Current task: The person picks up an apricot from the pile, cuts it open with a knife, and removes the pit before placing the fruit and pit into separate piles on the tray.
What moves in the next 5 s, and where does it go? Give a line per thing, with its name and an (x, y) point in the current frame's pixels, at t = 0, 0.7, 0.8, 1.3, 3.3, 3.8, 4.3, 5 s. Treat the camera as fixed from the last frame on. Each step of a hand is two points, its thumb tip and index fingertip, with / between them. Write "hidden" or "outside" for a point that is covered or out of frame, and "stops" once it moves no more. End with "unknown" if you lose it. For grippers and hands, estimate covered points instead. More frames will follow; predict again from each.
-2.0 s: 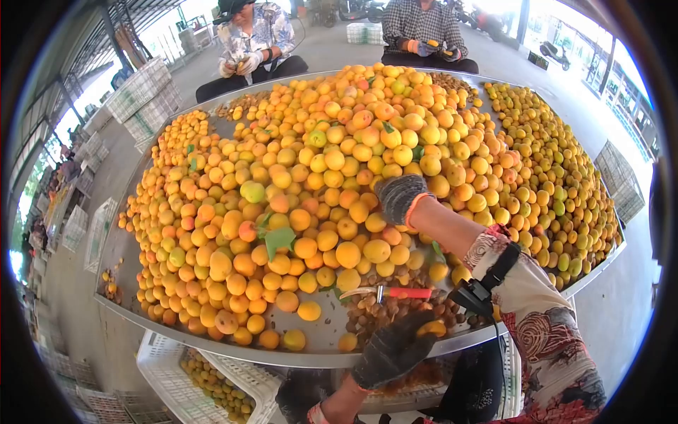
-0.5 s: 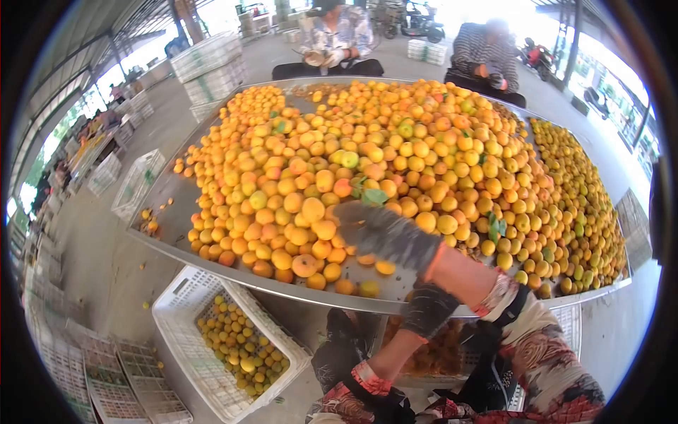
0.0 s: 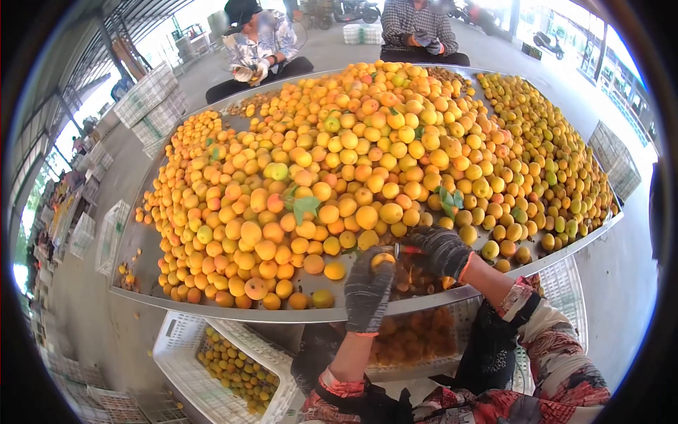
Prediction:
curved knife with red handle: (405, 249) (459, 201) (464, 207) (460, 224) (416, 238) (413, 250) (424, 242) (434, 228)
orange apricot: (382, 262) (360, 239) (367, 235) (405, 238) (391, 249) (396, 247) hidden hidden
left hand: (386, 265)/(380, 252) (361, 244)/(351, 227) (367, 242)/(357, 224) (400, 238)/(401, 227) (379, 231)/(396, 238) (388, 235)/(402, 244) (397, 255)/(401, 253) (386, 248)/(366, 230)
right hand: (416, 261)/(406, 244) (460, 210)/(454, 204) (467, 216)/(460, 207) (457, 234)/(449, 232) (415, 249)/(412, 225) (411, 269)/(409, 245) (413, 260)/(410, 254) (424, 247)/(430, 227)

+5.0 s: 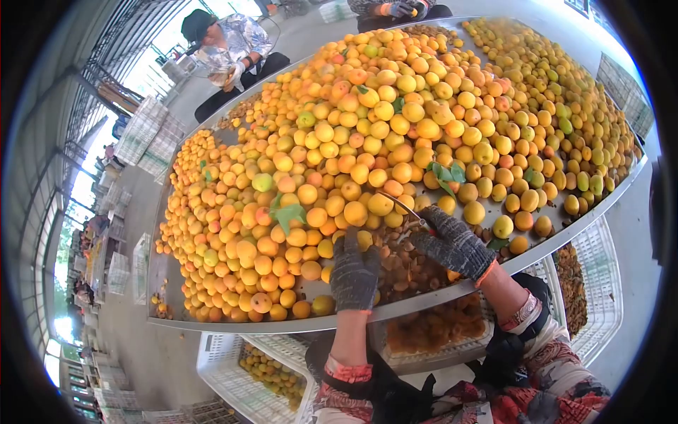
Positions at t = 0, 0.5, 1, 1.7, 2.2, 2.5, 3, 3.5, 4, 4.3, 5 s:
curved knife with red handle: (421, 222) (417, 222) (409, 241) (400, 250) (397, 248) (403, 240) (403, 238) (397, 244) (397, 248) (403, 251) (421, 247)
yellow apricot: (362, 241) (377, 236) (373, 235) (381, 244) (379, 236) (381, 235) (383, 235) (382, 235) (384, 240) (386, 238) (392, 254)
left hand: (375, 247)/(352, 230) (386, 242)/(365, 221) (373, 250)/(365, 225) (387, 257)/(371, 232) (369, 241)/(379, 229) (374, 242)/(374, 230) (374, 242)/(375, 230) (381, 240)/(378, 231) (387, 243)/(378, 236) (379, 244)/(373, 239) (357, 233)/(386, 231)
right hand: (413, 244)/(421, 217) (426, 242)/(419, 219) (417, 267)/(408, 251) (412, 282)/(401, 263) (406, 280)/(399, 257) (413, 274)/(404, 240) (413, 277)/(402, 256) (405, 276)/(403, 258) (402, 290)/(395, 266) (407, 278)/(399, 260) (398, 275)/(406, 235)

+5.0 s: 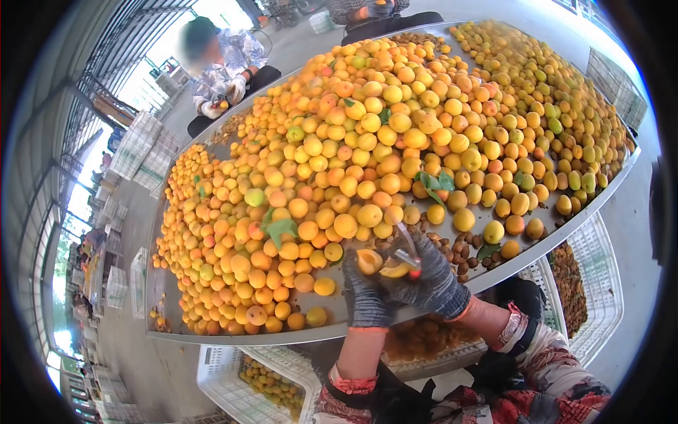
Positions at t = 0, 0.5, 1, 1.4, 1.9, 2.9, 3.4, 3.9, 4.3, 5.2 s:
curved knife with red handle: (409, 258) (411, 256) (423, 235) (422, 231) (443, 224) (423, 200) (413, 188) (420, 187) (396, 268) (350, 251)
yellow apricot: (380, 265) (385, 267) (404, 250) (401, 244) (384, 259) (387, 267) (392, 265) (378, 256) (374, 265) hidden
large yellow-orange apricot: (345, 225) (345, 225) (345, 225) (345, 225) (345, 225) (345, 225) (345, 225) (345, 225) (345, 225) (349, 259)
left hand: (346, 246)/(375, 242) (370, 259)/(382, 257) (416, 310)/(425, 293) (402, 271)/(398, 257) (368, 254)/(383, 239) (377, 250)/(387, 249) (394, 258)/(390, 244) (369, 244)/(372, 242) (357, 257)/(372, 254) (323, 266)/(340, 260)
right hand: (387, 285)/(393, 246) (400, 270)/(398, 249) (415, 263)/(409, 236) (408, 257)/(407, 235) (423, 241)/(418, 223) (402, 205)/(396, 193) (398, 197)/(388, 187) (398, 202)/(393, 186) (395, 279)/(385, 255) (348, 276)/(343, 235)

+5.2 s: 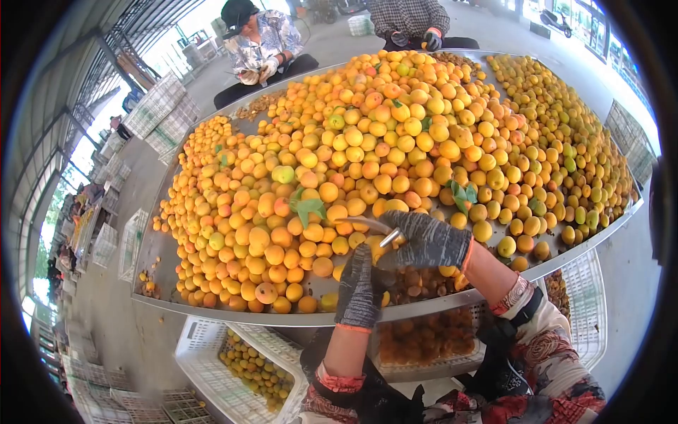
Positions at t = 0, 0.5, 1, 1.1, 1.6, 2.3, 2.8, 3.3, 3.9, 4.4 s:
curved knife with red handle: (390, 236) (403, 250) (393, 249) (393, 249) (399, 239) (414, 242) (398, 251) (401, 255) (402, 256) (412, 255)
large yellow-orange apricot: (375, 249) (367, 242) (369, 241) (369, 240) (374, 238) (390, 246) (380, 242) (387, 244) (383, 244) (395, 247)
left hand: (355, 249)/(369, 247) (348, 244)/(375, 230) (350, 244)/(385, 228) (353, 247)/(387, 232) (374, 243)/(381, 232) (393, 247)/(386, 229) (374, 237)/(384, 233) (380, 237)/(390, 241) (372, 235)/(389, 234) (386, 245)/(389, 246)
right hand: (386, 260)/(383, 221) (410, 272)/(404, 250) (392, 271)/(396, 248) (393, 271)/(396, 247) (406, 272)/(397, 247) (425, 277)/(414, 253) (406, 274)/(405, 262) (407, 280)/(404, 257) (410, 281)/(407, 258) (417, 282)/(408, 263)

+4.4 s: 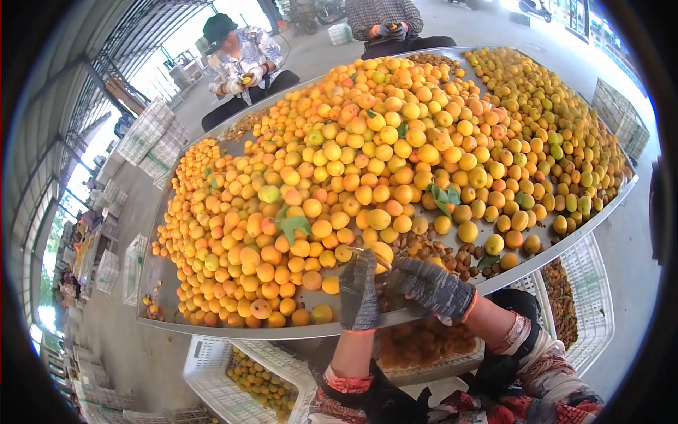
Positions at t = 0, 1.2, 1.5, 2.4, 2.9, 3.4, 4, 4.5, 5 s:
curved knife with red handle: (390, 264) (448, 243) (432, 254) (420, 256) (434, 222) (415, 258) (454, 220) (432, 197) (437, 223)
large yellow-orange apricot: (378, 257) (427, 260) (407, 269) (389, 258) (382, 261) (368, 262) (385, 268) (399, 271) (384, 268)
left hand: (365, 256)/(371, 256) (428, 325)/(433, 306) (411, 282)/(402, 256) (385, 263)/(381, 247) (361, 261)/(370, 250) (352, 264)/(366, 249) (371, 264)/(380, 253) (391, 269)/(386, 256) (363, 255)/(381, 251)
right hand: (396, 290)/(387, 272) (437, 270)/(435, 258) (416, 285)/(418, 265) (406, 268)/(404, 255) (424, 236)/(425, 217) (410, 281)/(404, 270) (428, 215)/(426, 200) (413, 206)/(406, 196) (399, 233)/(398, 217)

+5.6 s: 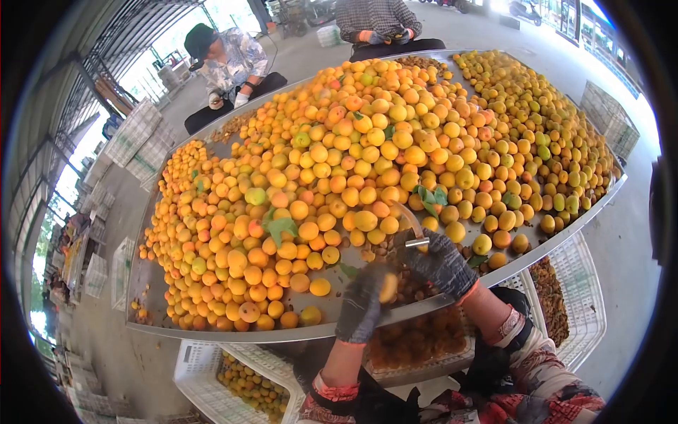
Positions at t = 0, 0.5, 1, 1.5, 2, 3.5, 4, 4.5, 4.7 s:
curved knife with red handle: (417, 243) (393, 222) (387, 243) (394, 238) (392, 257) (386, 261) (383, 257) (382, 260) (379, 262)
small orange apricot: (320, 286) (320, 286) (335, 276) (351, 265) (357, 253) (363, 254) (366, 263) (362, 258) (362, 257)
left hand: (374, 278)/(379, 269) (390, 289)/(390, 278) (329, 263)/(335, 258) (361, 275)/(339, 253) (359, 262)/(350, 239) (364, 260)/(358, 243) (371, 269)/(362, 253) (356, 261)/(358, 252) (356, 260)/(359, 252)
right hand: (406, 261)/(400, 243) (390, 235)/(390, 212) (386, 262)/(379, 237) (399, 255)/(396, 236) (399, 274)/(393, 253) (396, 288)/(385, 271) (400, 287)/(385, 268) (397, 286)/(384, 268) (384, 287)/(380, 261)

